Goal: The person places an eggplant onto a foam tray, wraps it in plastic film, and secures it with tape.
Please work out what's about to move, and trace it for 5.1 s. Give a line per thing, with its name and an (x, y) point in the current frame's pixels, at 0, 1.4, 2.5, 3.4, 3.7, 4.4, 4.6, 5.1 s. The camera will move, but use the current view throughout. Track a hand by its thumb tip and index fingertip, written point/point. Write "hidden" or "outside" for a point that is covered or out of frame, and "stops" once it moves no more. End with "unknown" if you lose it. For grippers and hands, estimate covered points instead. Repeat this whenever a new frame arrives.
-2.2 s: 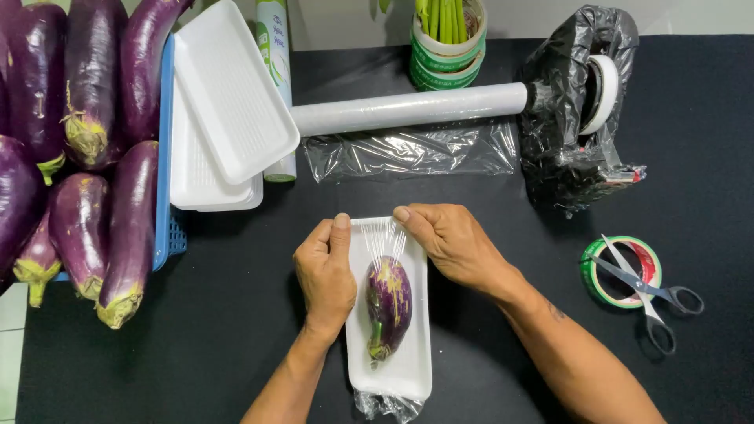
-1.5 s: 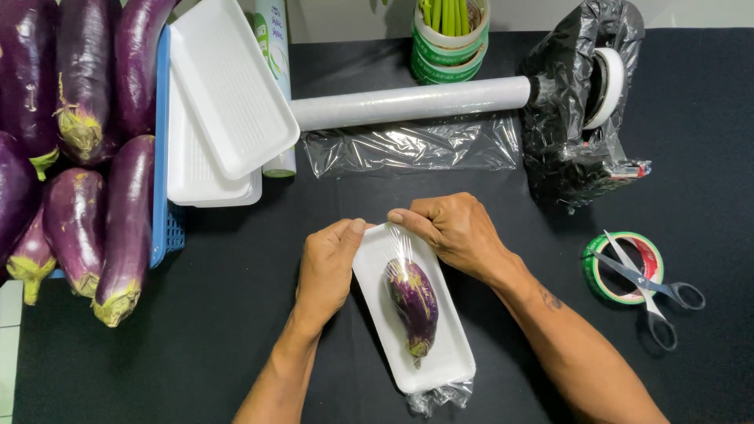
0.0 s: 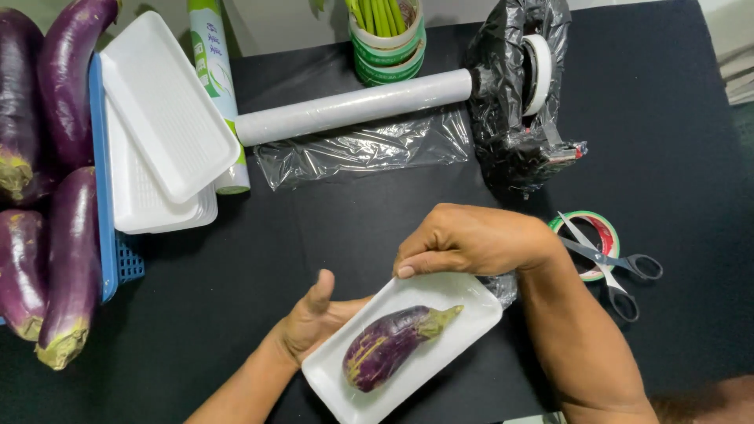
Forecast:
film-wrapped white foam tray with eggplant: (401, 344) (373, 291) (379, 304) (370, 299) (376, 306) (370, 310) (366, 306) (362, 306)
left hand: (328, 274)/(417, 303) (326, 257)/(423, 268) (340, 271)/(430, 287) (329, 264)/(422, 278) (328, 266)/(425, 287) (326, 266)/(420, 302) (321, 258)/(413, 289) (314, 259)/(411, 293)
right hand: (396, 277)/(409, 293) (419, 214)/(426, 210) (431, 176)/(419, 189) (395, 213)/(403, 207) (407, 203)/(410, 209) (431, 185)/(418, 203) (427, 213)/(421, 198) (460, 171)/(452, 193)

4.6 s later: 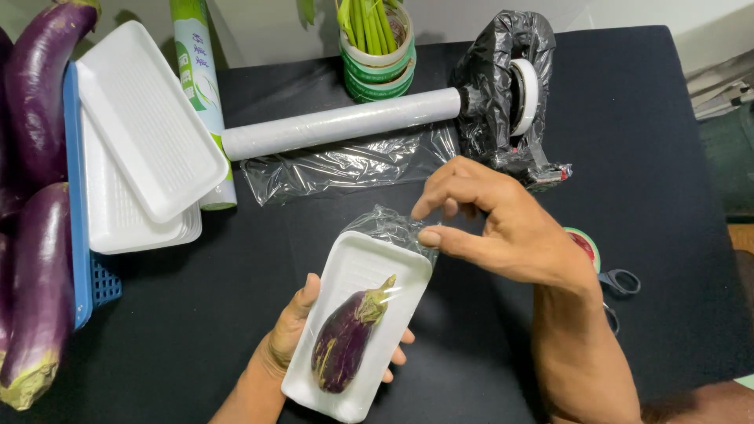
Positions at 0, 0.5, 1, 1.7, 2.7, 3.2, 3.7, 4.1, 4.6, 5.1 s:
film-wrapped white foam tray with eggplant: (357, 326) (354, 327) (353, 320) (366, 329) (359, 341) (369, 331) (377, 337) (376, 337) (370, 348) (387, 399)
left hand: (311, 278)/(404, 307) (305, 279)/(402, 310) (312, 274)/(403, 298) (326, 293)/(406, 290) (311, 283)/(404, 286) (337, 273)/(389, 273) (344, 287)/(386, 290) (336, 286)/(378, 269) (330, 281)/(359, 251) (341, 343)/(367, 332)
right hand: (421, 236)/(415, 221) (454, 196)/(445, 215) (378, 240)/(387, 180) (420, 201)/(385, 209) (370, 260)/(355, 244) (373, 228)/(383, 232) (372, 221)/(388, 238) (367, 225)/(380, 239) (353, 257)/(371, 277) (352, 331)/(376, 339)

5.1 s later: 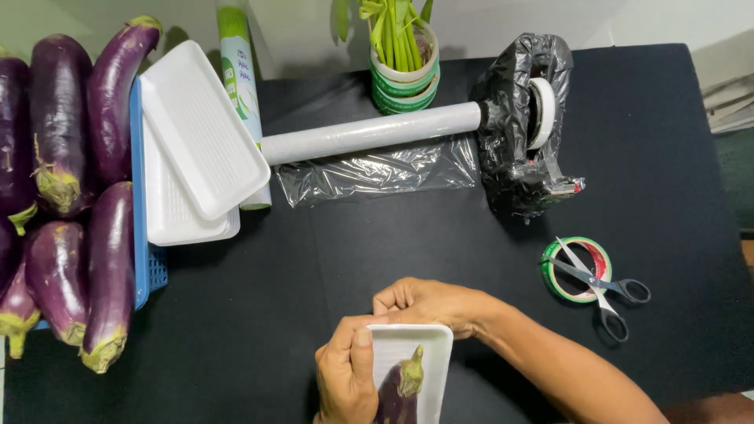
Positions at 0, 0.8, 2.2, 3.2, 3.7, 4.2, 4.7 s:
film-wrapped white foam tray with eggplant: (401, 386) (400, 406) (376, 374) (374, 372) (378, 380) (383, 400) (395, 404)
left hand: (361, 333)/(384, 326) (364, 341)/(395, 347) (335, 316)/(373, 325) (330, 316)/(354, 327) (341, 315)/(361, 318) (336, 337)/(382, 362) (353, 353)/(396, 382)
right hand: (369, 324)/(391, 333) (397, 360)/(403, 369) (554, 165)/(545, 177) (560, 193)/(558, 207) (565, 208)/(558, 224) (437, 342)/(450, 370) (418, 414)/(443, 422)

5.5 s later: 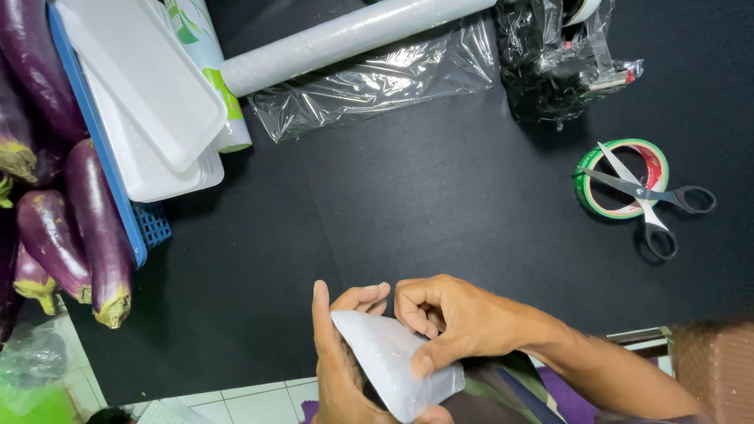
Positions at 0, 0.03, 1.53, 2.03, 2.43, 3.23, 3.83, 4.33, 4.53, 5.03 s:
film-wrapped white foam tray with eggplant: (395, 363) (391, 360) (376, 274) (377, 270) (372, 278) (375, 288) (384, 295) (360, 280) (336, 272) (326, 242)
left hand: (445, 419)/(315, 279) (440, 423)/(312, 279) (322, 233)/(380, 180) (325, 231)/(380, 180) (314, 240)/(376, 179) (333, 300)/(381, 202) (348, 324)/(379, 215) (288, 275)/(330, 182) (237, 260)/(281, 176) (261, 235)/(334, 174)
right hand: (410, 367)/(433, 325) (407, 360)/(434, 321) (613, 89)/(611, 118) (597, 93)/(594, 109) (606, 131)/(602, 151) (405, 249)/(405, 274) (392, 250)/(417, 278) (407, 268)/(416, 267) (445, 272)/(424, 236) (395, 317)/(399, 252)

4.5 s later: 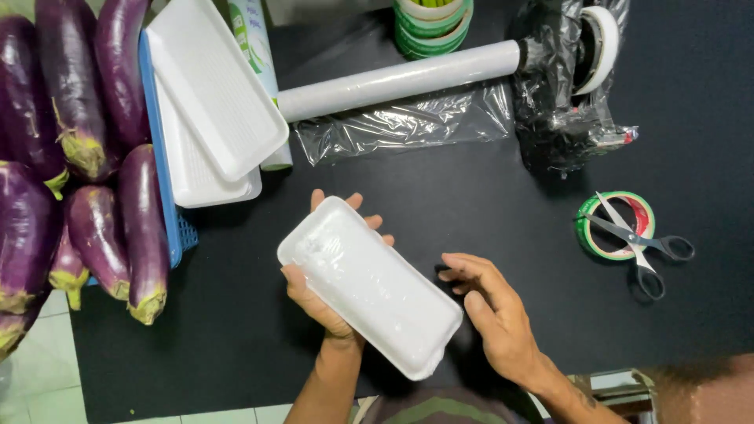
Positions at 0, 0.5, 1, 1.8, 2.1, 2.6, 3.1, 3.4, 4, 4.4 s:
film-wrapped white foam tray with eggplant: (370, 287) (364, 258) (377, 253) (393, 250) (397, 252) (395, 252) (398, 253) (404, 242) (411, 233) (434, 252)
left hand: (288, 266)/(322, 197) (309, 245)/(371, 199) (334, 230)/(403, 211) (355, 226)/(414, 209) (365, 227)/(415, 209) (362, 228)/(410, 210) (367, 229)/(410, 208) (362, 219)/(429, 202) (384, 210)/(444, 212) (404, 225)/(461, 214)
right hand: (470, 294)/(447, 262) (426, 332)/(431, 272) (411, 347)/(414, 317) (635, 190)/(632, 176) (609, 112)/(593, 128) (598, 157)/(597, 166) (616, 146)/(611, 158) (544, 242)/(537, 252) (436, 308)/(442, 320) (459, 252)/(478, 226)

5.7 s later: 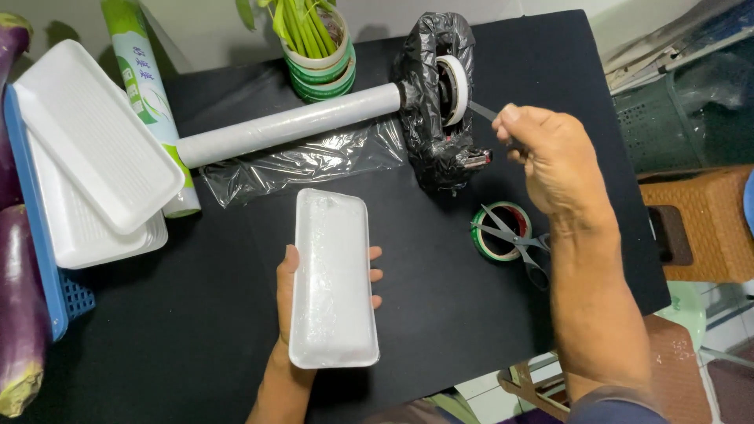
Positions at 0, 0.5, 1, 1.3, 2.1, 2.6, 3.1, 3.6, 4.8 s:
film-wrapped white foam tray with eggplant: (332, 279) (334, 273) (335, 267) (335, 258) (360, 282) (286, 275) (324, 267) stops
left hand: (291, 246)/(365, 236) (293, 240)/(365, 231) (290, 239)/(364, 229) (296, 224)/(372, 225) (332, 248)/(395, 250) (272, 301)/(281, 238) (281, 289)/(233, 256) (454, 177)/(450, 148) (470, 148)/(446, 138)
right hand: (493, 119)/(489, 136) (475, 167)/(476, 178) (488, 174)/(487, 187) (393, 344)/(398, 348) (369, 350)/(395, 285) (350, 337)/(361, 250) (427, 249)/(427, 210) (471, 132)/(472, 142) (485, 197)/(470, 212)

